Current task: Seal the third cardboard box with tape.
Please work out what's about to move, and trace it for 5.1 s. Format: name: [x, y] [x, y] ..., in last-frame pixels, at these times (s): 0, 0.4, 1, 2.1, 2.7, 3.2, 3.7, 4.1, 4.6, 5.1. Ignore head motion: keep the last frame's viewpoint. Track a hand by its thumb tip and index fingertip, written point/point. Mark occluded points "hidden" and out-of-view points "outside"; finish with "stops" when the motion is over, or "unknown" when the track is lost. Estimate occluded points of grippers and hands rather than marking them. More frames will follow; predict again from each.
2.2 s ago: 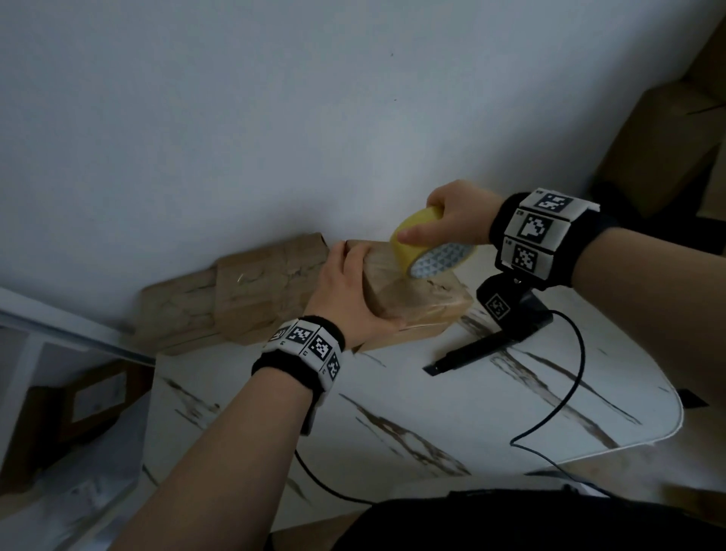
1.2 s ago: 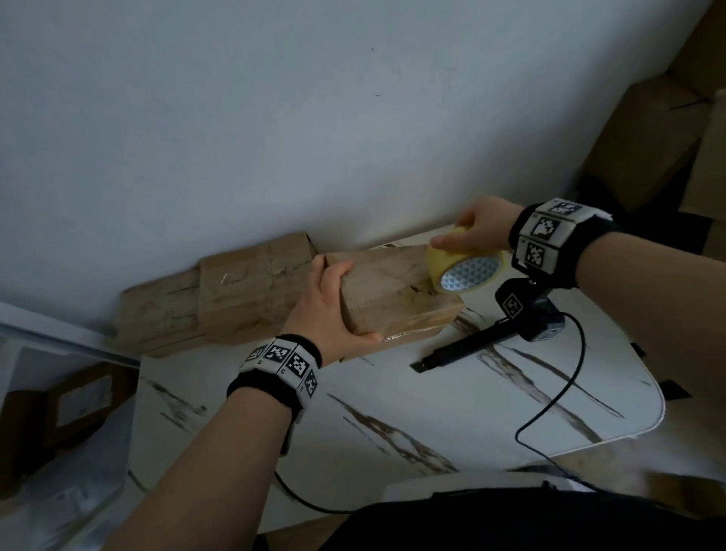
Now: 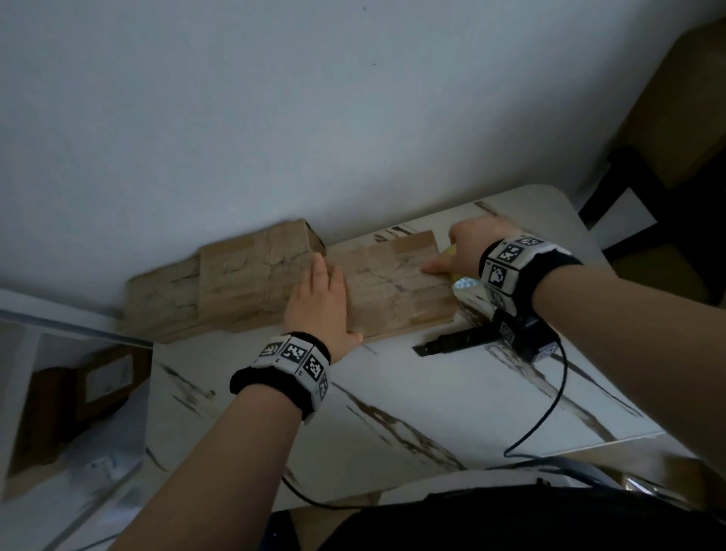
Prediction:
small cardboard box: [388, 284] [391, 275] [389, 266] [412, 250] [412, 255] [409, 251] [406, 252] [406, 252] [407, 254] [406, 262]
yellow tape roll: [466, 276] [474, 277] [477, 287] [404, 340] [404, 340] [404, 340] [403, 339] [410, 345] stops
black utility knife: [465, 339] [465, 339] [465, 339] [465, 339] [460, 340] [454, 293] [406, 259] [403, 262] [398, 265] [425, 282]
left hand: [366, 329]/[334, 257] [409, 313]/[349, 244] [436, 312]/[362, 238] [381, 284]/[405, 252] [373, 287]/[406, 254] [384, 292]/[399, 253] [408, 318]/[392, 313] [417, 323]/[403, 332] [415, 323]/[397, 312] [416, 318]/[397, 307]
right hand: [419, 263]/[465, 256] [431, 259]/[469, 253] [449, 254]/[462, 269] [432, 292]/[436, 330] [489, 344]/[470, 320] [456, 313]/[464, 308] [400, 293]/[418, 268] [402, 293]/[419, 268] [392, 299]/[417, 268] [433, 288]/[432, 277]

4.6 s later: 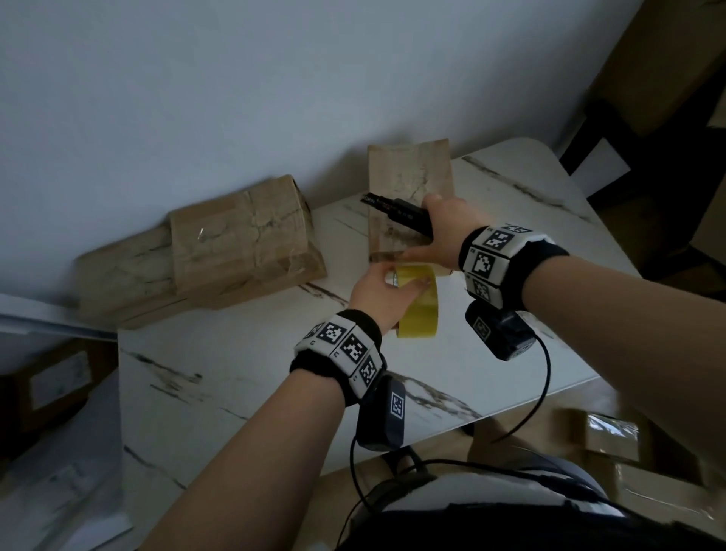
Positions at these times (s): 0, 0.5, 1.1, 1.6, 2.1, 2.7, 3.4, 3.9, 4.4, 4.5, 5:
small cardboard box: [412, 204] [413, 212] [413, 212] [413, 212] [413, 212] [413, 212] [413, 212] [413, 212] [386, 223] [378, 227] [389, 200]
yellow tape roll: [416, 302] [416, 303] [410, 307] [408, 306] [400, 321] [353, 322] [311, 342] [306, 329] stops
black utility knife: [406, 215] [441, 225] [441, 244] [442, 249] [472, 260] [426, 306] [396, 330] [419, 335] stops
left hand: [426, 275]/[401, 268] [427, 269]/[404, 262] [431, 270]/[402, 264] [422, 269]/[399, 264] [413, 276]/[391, 275] [369, 327]/[360, 293] [350, 354]/[358, 319] [381, 312]/[375, 281] [390, 281]/[371, 268] [383, 276]/[362, 260] [331, 265]/[306, 229]
right hand: [400, 253]/[422, 219] [448, 233]/[444, 224] [459, 242]/[456, 250] [468, 247]/[474, 257] [496, 251]/[505, 260] [447, 319]/[434, 317] [415, 341]/[393, 312] [414, 273]/[420, 220] [428, 256]/[392, 220] [430, 244]/[389, 221] [418, 224]/[379, 189]

